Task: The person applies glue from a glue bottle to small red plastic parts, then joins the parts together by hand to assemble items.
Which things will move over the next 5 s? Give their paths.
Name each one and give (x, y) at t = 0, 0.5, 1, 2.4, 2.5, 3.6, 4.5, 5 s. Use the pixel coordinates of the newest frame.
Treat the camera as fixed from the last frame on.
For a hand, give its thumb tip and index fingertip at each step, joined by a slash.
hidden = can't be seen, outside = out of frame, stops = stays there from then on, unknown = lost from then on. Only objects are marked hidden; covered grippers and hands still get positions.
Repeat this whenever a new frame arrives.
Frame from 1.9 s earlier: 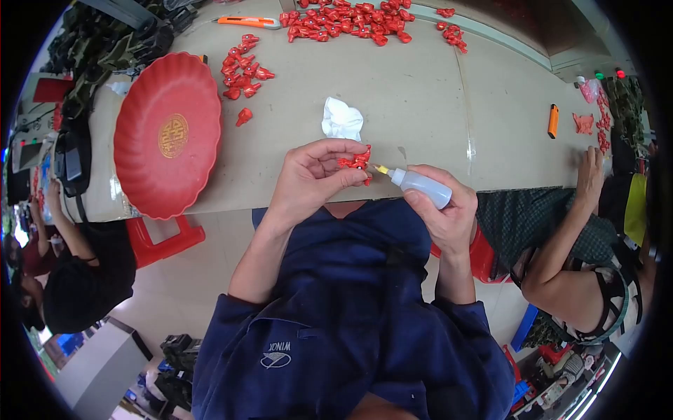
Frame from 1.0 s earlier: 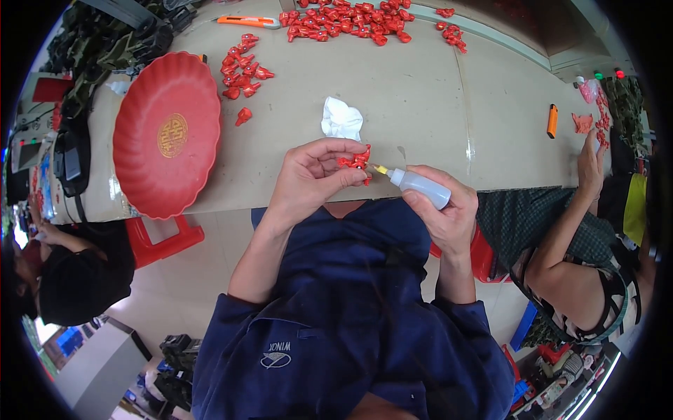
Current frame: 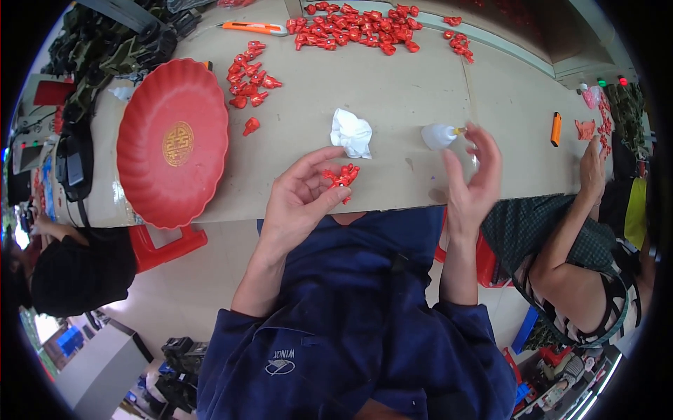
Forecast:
red plastic figurine assembly: (343, 177) (323, 176) (325, 172) (329, 185) (331, 186) (354, 191) (355, 192) (348, 192)
crumpled white tissue: (351, 133) (362, 142) (338, 185) (332, 119) stops
left hand: (346, 191)/(344, 157) (316, 188)/(311, 162) (319, 185)/(319, 169) (318, 193)/(315, 171) (320, 194)/(318, 171) (336, 191)/(345, 179) (342, 196)/(349, 181) (345, 205)/(344, 178)
right hand: (442, 152)/(460, 132) (361, 141)/(357, 121) (333, 174)/(339, 164) (363, 181)/(359, 164) (358, 189)/(353, 174) (365, 205)/(364, 187) (358, 211)/(369, 191) (356, 212)/(362, 194)

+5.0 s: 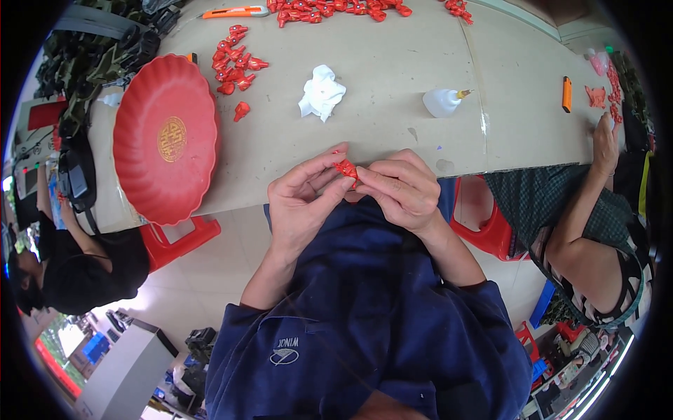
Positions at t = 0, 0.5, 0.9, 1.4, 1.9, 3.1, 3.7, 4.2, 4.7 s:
red plastic figurine assembly: (347, 169) (346, 167) (347, 165) (350, 164) (352, 164) (353, 162) (356, 160) stops
right hand: (359, 189)/(362, 170) (365, 180)/(360, 167) (364, 179)/(365, 165) (367, 177)/(365, 164) (371, 176)/(367, 163) (373, 177)/(369, 160) (375, 171)/(373, 155) stops

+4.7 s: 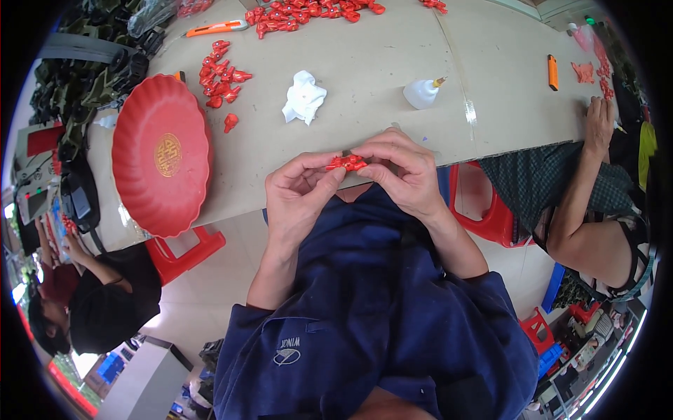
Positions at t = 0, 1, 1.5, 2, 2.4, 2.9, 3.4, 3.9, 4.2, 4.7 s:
red plastic figurine assembly: (347, 163) (350, 164) (351, 163) (355, 169) (356, 163) (379, 146) (360, 119) (356, 107) (362, 103) (356, 128)
glue bottle with yellow nozzle: (422, 92) (422, 92) (422, 92) (422, 92) (422, 92) (422, 92) (422, 92) (437, 98) (429, 98) (386, 104)
left hand: (338, 172)/(337, 155) (344, 173)/(344, 156) (344, 171)/(341, 153) (341, 175)/(344, 161) (343, 170)/(347, 157) (370, 159)/(367, 141) (364, 130)/(361, 97) (370, 118)/(363, 89) (367, 112)/(361, 82) (356, 138)/(355, 106)
right hand: (362, 169)/(357, 152) (367, 164)/(361, 155) (367, 168)/(361, 154) (365, 175)/(361, 161) (367, 169)/(363, 155) (396, 146)/(389, 131) (422, 115)/(437, 88) (426, 106)/(434, 85) (411, 107)/(418, 81) (369, 117)/(369, 88)

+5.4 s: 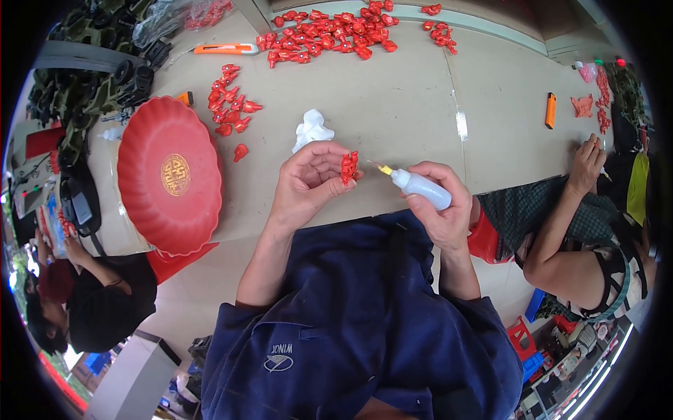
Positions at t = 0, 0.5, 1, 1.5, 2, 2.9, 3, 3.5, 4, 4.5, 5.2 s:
red plastic figurine assembly: (349, 167) hidden hidden hidden (348, 166) (315, 178) (310, 179) (295, 187) (315, 197) (316, 185) (307, 189)
glue bottle with yellow nozzle: (421, 188) (417, 185) (416, 184) (415, 184) (430, 175) (417, 137) stops
crumpled white tissue: (312, 130) (312, 130) (312, 130) (312, 130) (312, 130) (312, 130) (312, 130) (330, 146) (323, 178) (328, 190) (341, 143)

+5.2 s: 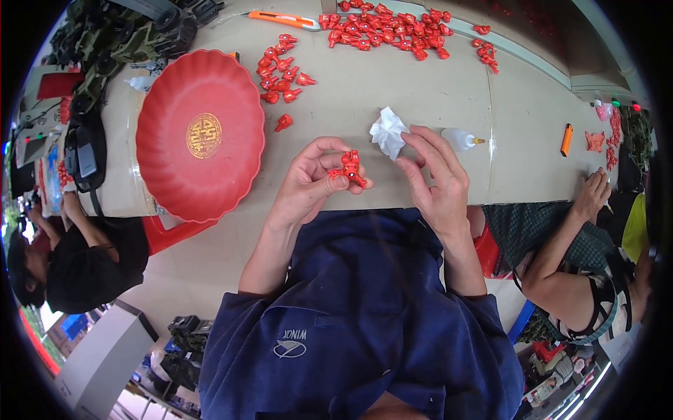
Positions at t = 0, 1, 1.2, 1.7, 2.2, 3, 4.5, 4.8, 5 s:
red plastic figurine assembly: (350, 170) (365, 178) (363, 178) (364, 179) (359, 176) (391, 199) (385, 193) stops
left hand: (345, 176)/(347, 148) (362, 184)/(367, 158) (359, 183)/(364, 156) (360, 187)/(366, 162) (356, 185)/(360, 157) (384, 206)/(391, 178) (377, 195)/(381, 177) stops
right hand: (402, 160)/(407, 138) (385, 180)/(379, 170) (388, 181)/(381, 170) (393, 181)/(387, 171) (420, 192)/(413, 169) (422, 197)/(419, 181) (398, 210)/(400, 187) stops

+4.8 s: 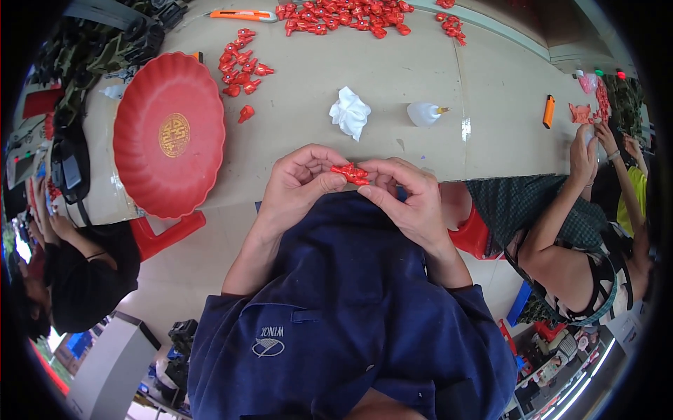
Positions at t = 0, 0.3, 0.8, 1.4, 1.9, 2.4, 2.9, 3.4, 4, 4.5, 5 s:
red plastic figurine assembly: (351, 174) (351, 175) (350, 178) (489, 58) hidden hidden hidden hidden hidden hidden hidden
glue bottle with yellow nozzle: (424, 113) (424, 113) (424, 113) (424, 113) (424, 113) (424, 114) (418, 134) (412, 129) (413, 129) (418, 144) (420, 141)
small red plastic part: (246, 112) (246, 112) (246, 112) (246, 112) (245, 109) (294, 111) (280, 78) hidden hidden hidden hidden
bunch of small red plastic parts: (241, 65) (241, 65) (241, 65) (241, 65) (241, 65) (241, 65) (243, 56) (296, 42) (331, 50) stops
small rounded red plastic part: hidden hidden hidden hidden hidden hidden hidden hidden hidden (338, 122) (342, 70)
left hand: (342, 178)/(344, 160) (341, 176)/(345, 162) (340, 177)/(345, 164) (323, 165)/(326, 153) (280, 136)/(277, 112) (293, 116)/(289, 99) (288, 85)/(281, 72) (317, 51)/(285, 26) outside (323, 119)/(336, 103) (336, 75)/(338, 59)
right hand: (365, 189)/(363, 167) (365, 190)/(363, 168) (363, 194)/(361, 173) (493, 73)/(496, 57) (489, 46)/(495, 31) (411, 128)/(424, 97) (404, 141)/(409, 119) (396, 137)/(400, 115) (393, 138)/(399, 113) (401, 152)/(408, 125) (404, 148)/(412, 121)

